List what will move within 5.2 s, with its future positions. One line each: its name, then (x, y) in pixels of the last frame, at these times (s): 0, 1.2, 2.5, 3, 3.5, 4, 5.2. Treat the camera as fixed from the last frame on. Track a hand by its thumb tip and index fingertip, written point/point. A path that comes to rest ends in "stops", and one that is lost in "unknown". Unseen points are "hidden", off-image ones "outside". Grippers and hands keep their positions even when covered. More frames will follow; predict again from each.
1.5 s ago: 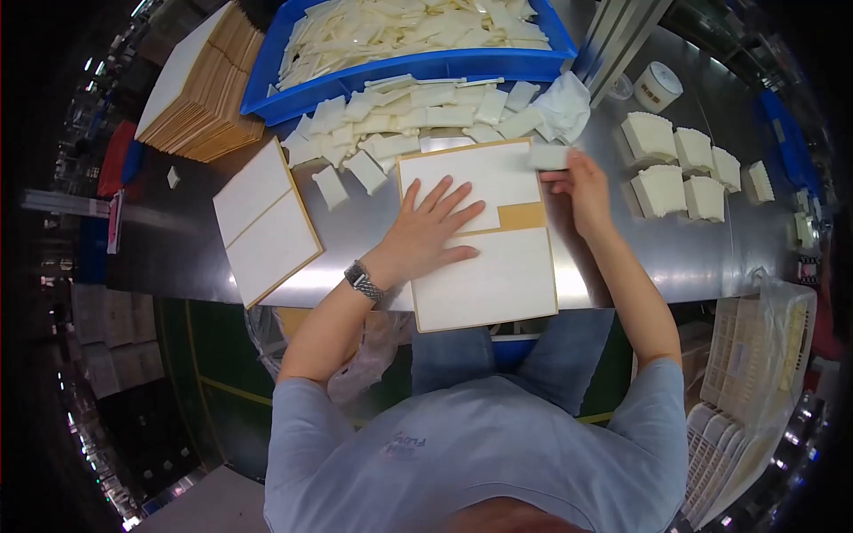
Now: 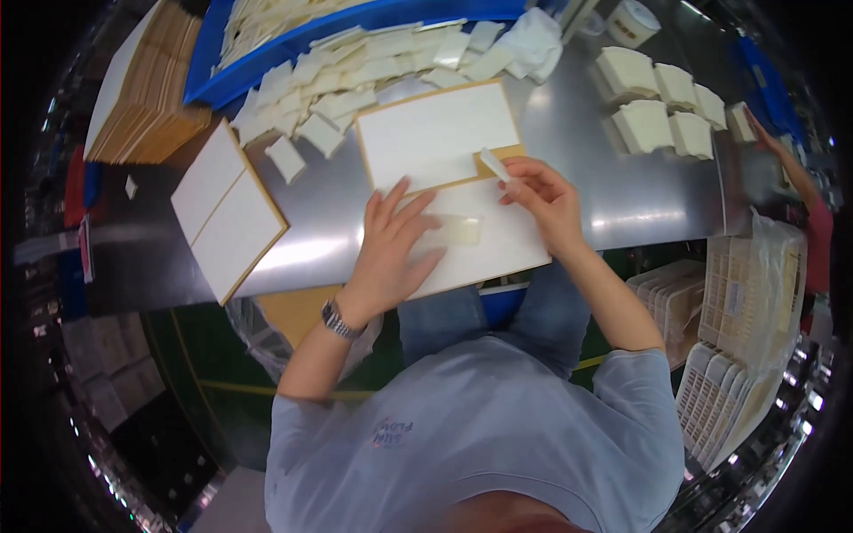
white rectangular adhesive pad: (494, 165) (451, 230) (453, 221) (453, 221) hidden hidden hidden
white rectangular adhesive pad: hidden hidden (523, 138) (533, 172) (515, 171) (458, 227) (453, 226)
cream plastic flap: (452, 229) hidden (449, 212) hidden hidden hidden hidden
cream plastic flap: hidden hidden hidden (422, 179) (452, 225) (449, 223) hidden
left hand: (433, 249)/(435, 227) (439, 249)/(434, 197) (380, 90)/(386, 66) (430, 200)/(426, 176) (450, 247)/(458, 203) (439, 245)/(432, 196) (440, 250)/(453, 226)
right hand: (511, 189)/(508, 170) (470, 243)/(459, 209) (554, 129)/(528, 119) (528, 187)/(545, 168) (514, 195)/(521, 175) (470, 241)/(461, 210) (491, 151)/(473, 131)

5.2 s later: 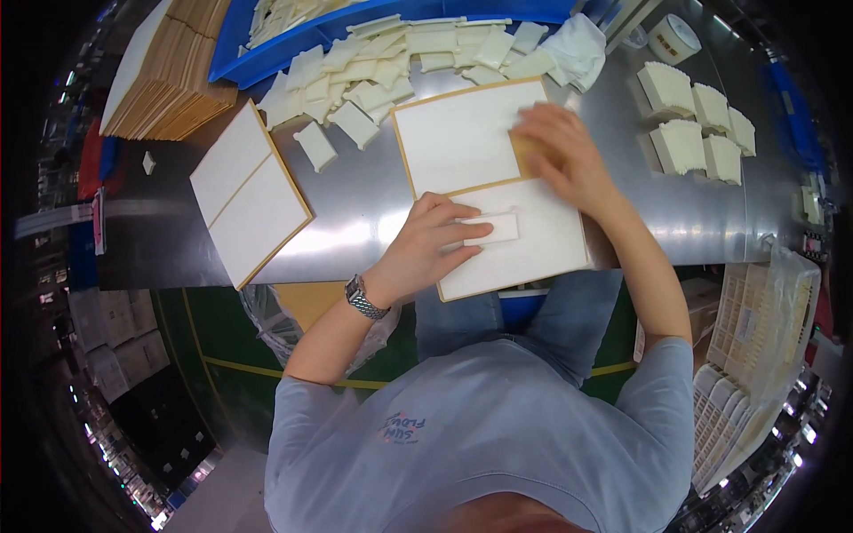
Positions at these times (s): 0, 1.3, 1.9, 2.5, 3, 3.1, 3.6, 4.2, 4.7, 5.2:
white rectangular adhesive pad: hidden (578, 173) (564, 176) (535, 197) (488, 233) (488, 234) (487, 232) (488, 223) stops
white rectangular adhesive pad: hidden hidden hidden hidden hidden hidden hidden (518, 65) (561, 166) (558, 182)
cream plastic flap: hidden (376, 33) (487, 224) (485, 229) hidden hidden hidden hidden hidden hidden
cream plastic flap: (355, 124) (355, 124) (355, 124) (355, 124) (355, 124) (355, 124) (355, 124) (355, 124) (359, 150) (359, 206)
left hand: (473, 252)/(490, 229) (365, 47)/(368, 39) (469, 239)/(474, 196) (477, 256)/(478, 198) (471, 251)/(465, 199) (471, 252)/(465, 200) (472, 253)/(473, 232) (474, 247)/(484, 224) (371, 179)/(368, 154) (376, 210)/(367, 174)
right hand: (534, 156)/(519, 134) (582, 175)/(603, 126) (550, 198)/(568, 187) (538, 222)/(540, 193) (500, 248)/(494, 213) (499, 249)/(491, 215) (512, 244)/(506, 212) (536, 74)/(534, 49) (570, 167)/(566, 143) (555, 191)/(567, 156)

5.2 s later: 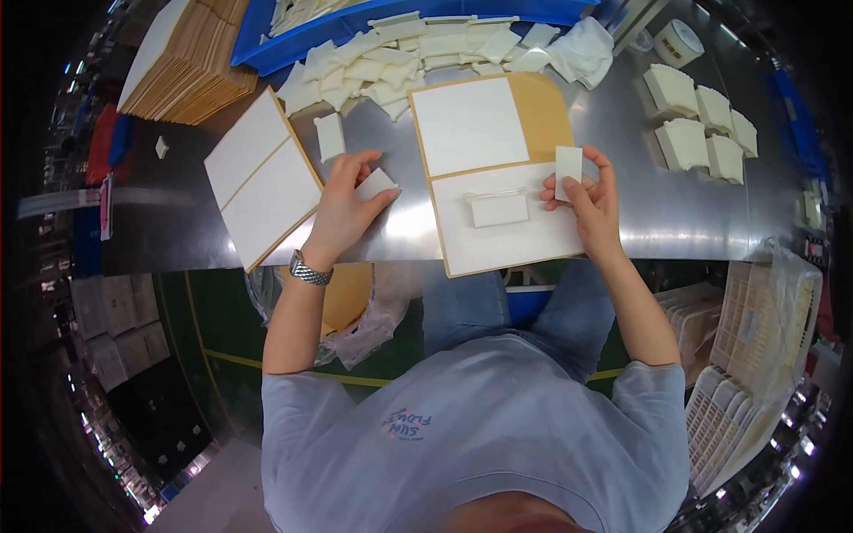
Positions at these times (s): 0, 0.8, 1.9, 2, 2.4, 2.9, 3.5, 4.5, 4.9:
white rectangular adhesive pad: (568, 173) (558, 164) (506, 216) (505, 215) (502, 213) stops
white rectangular adhesive pad: hidden hidden hidden hidden hidden hidden hidden (588, 130) (578, 157)
cream plastic flap: (376, 188) (421, 182) hidden hidden hidden hidden hidden hidden hidden
cream plastic flap: (329, 136) (329, 136) (329, 136) (329, 136) (329, 136) (329, 136) (329, 136) (328, 134) (361, 145)
left hand: (391, 195)/(384, 160) (425, 214)/(422, 169) (482, 234)/(479, 179) (482, 234)/(479, 179) (483, 232)/(483, 183) (491, 232)/(507, 208) (492, 227)/(506, 211) (348, 140)/(325, 139) (373, 157)/(346, 120)
right hand: (565, 181)/(576, 149) (564, 185)/(564, 173) (525, 230)/(528, 192) (523, 229)/(525, 191) (519, 229)/(515, 196) (524, 223)/(532, 178) (525, 142)/(505, 134) (611, 150)/(600, 139) (592, 167)/(587, 171)

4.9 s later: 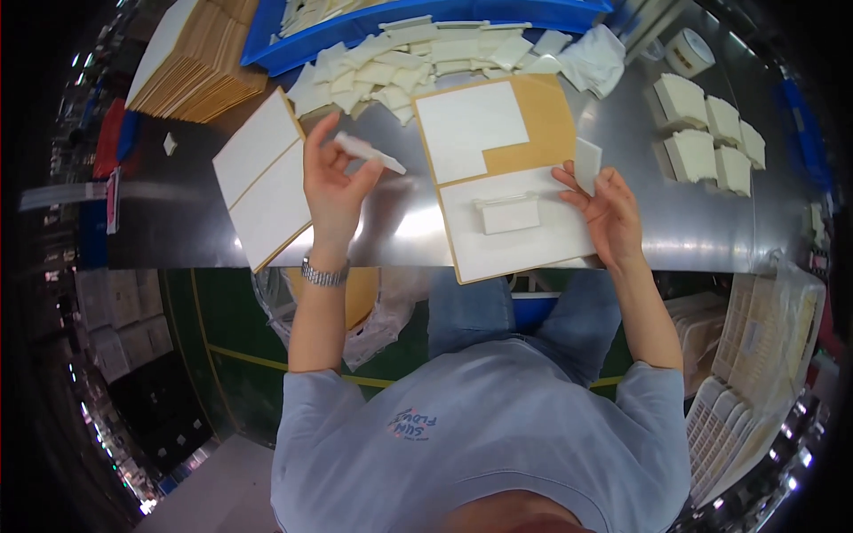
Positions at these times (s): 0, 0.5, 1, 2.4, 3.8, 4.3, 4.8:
white rectangular adhesive pad: (586, 167) (568, 172) (540, 214) (515, 219) (516, 213) hidden hidden
white rectangular adhesive pad: hidden hidden hidden hidden (597, 174) (581, 170) (538, 216)
cream plastic flap: (369, 152) (515, 214) (507, 218) hidden hidden hidden hidden
cream plastic flap: hidden hidden hidden hidden (424, 190) (518, 214) (505, 214)
left hand: (381, 164)/(354, 125) (504, 245)/(510, 230) (501, 241)/(506, 209) (498, 238)/(512, 220) (417, 190)/(413, 169) (508, 216)/(507, 202) (503, 235)/(499, 196)
right hand: (600, 177)/(595, 181) (573, 196)/(574, 188) (557, 227)/(559, 197) (538, 224)/(536, 178) (586, 185)/(603, 159) (568, 192)/(585, 176) (548, 233)/(551, 203)

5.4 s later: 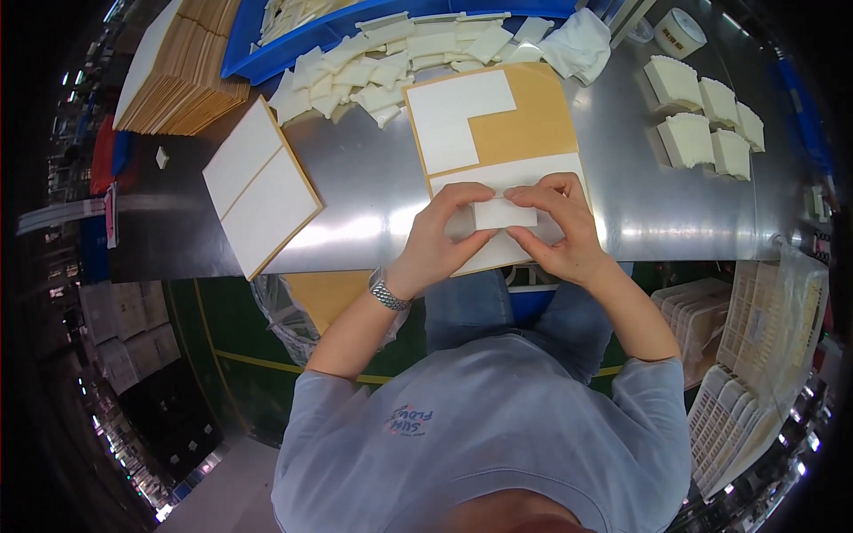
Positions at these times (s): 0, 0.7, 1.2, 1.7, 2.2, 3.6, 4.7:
white rectangular adhesive pad: hidden hidden (537, 50) (577, 125) (583, 166) (511, 210) (509, 209)
left hand: (492, 232)/(486, 196) (497, 229)/(506, 210) (494, 228)/(507, 205) (350, 88)/(360, 80) (507, 229)/(518, 214) (497, 232)/(492, 196) (495, 231)/(510, 217)
right hand: (517, 231)/(515, 197) (529, 207)/(531, 164) (547, 47)/(544, 35) (579, 139)/(580, 107) (568, 187)/(590, 168) (524, 228)/(525, 196) (514, 47)/(511, 31)

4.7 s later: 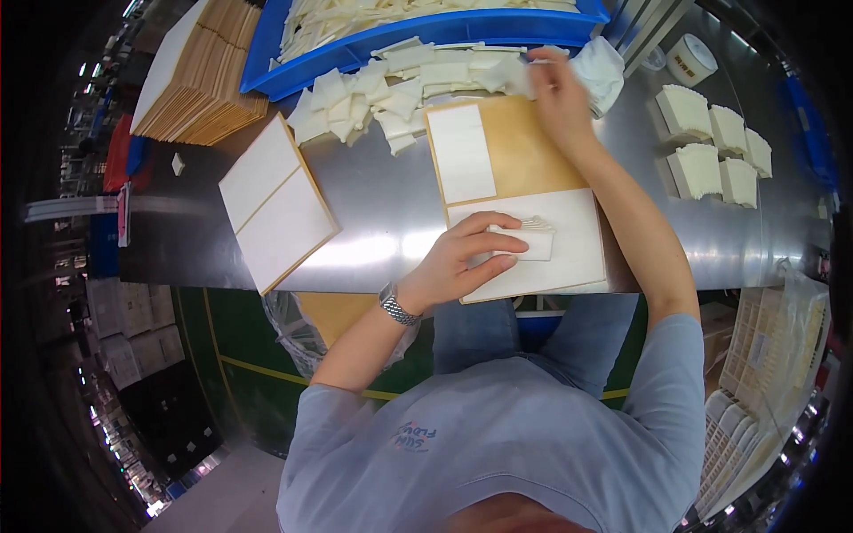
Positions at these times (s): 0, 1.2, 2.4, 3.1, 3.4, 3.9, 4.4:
white rectangular adhesive pad: (522, 77) (587, 194) (533, 245) (525, 239) stops
cream plastic flap: hidden (452, 194) (521, 230) hidden hidden hidden hidden
left hand: (505, 262)/(520, 249) (456, 226)/(409, 161) (509, 257)/(499, 213) (511, 258)/(501, 213) (512, 259)/(509, 225) (509, 260)/(513, 238) (504, 244)/(517, 234)
right hand: (529, 77)/(527, 61) (572, 213)/(593, 201) (545, 262)/(554, 237) (536, 259)/(545, 236) (535, 256)/(542, 234) (540, 258)/(556, 202) (548, 225)/(543, 204)

